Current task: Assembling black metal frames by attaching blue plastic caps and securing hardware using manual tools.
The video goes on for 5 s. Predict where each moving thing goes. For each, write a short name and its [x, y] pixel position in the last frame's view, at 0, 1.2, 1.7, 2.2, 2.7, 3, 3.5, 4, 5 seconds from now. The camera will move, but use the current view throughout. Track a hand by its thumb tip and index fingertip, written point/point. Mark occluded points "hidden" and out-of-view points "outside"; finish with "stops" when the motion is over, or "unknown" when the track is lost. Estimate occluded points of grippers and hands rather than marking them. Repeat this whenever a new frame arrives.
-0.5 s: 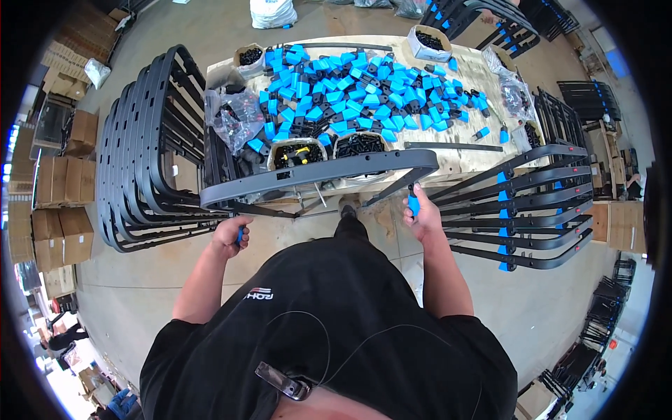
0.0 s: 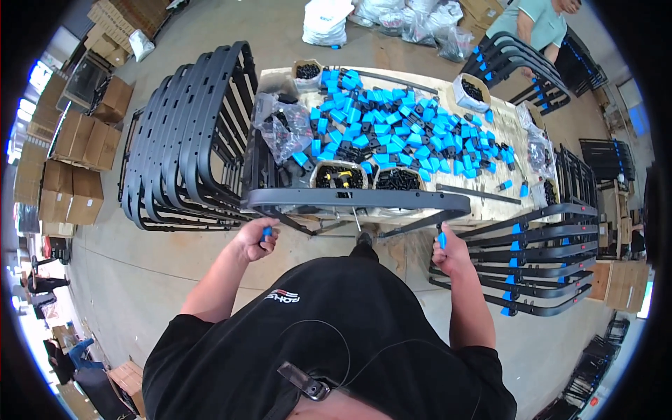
blue and black plastic cap: [266, 234] [266, 226] [266, 224] [273, 222] [273, 224] [272, 222] [272, 222] hidden hidden
blue and black plastic cap: [441, 238] [435, 233] [433, 224] [431, 229] [431, 229] hidden hidden hidden hidden
left hand: [275, 219]/[275, 230] [276, 231]/[268, 229] [275, 229]/[268, 227] [282, 223]/[268, 210] [286, 223]/[278, 212] [259, 224]/[255, 208] [279, 126]/[277, 121] [283, 148]/[284, 139] [334, 193]/[337, 180]
right hand: [445, 223]/[440, 239] [419, 236]/[434, 223] [422, 225]/[431, 215] [436, 187]/[449, 175] [362, 136]/[368, 133] [359, 141]/[363, 137] [353, 144]/[356, 137] stops

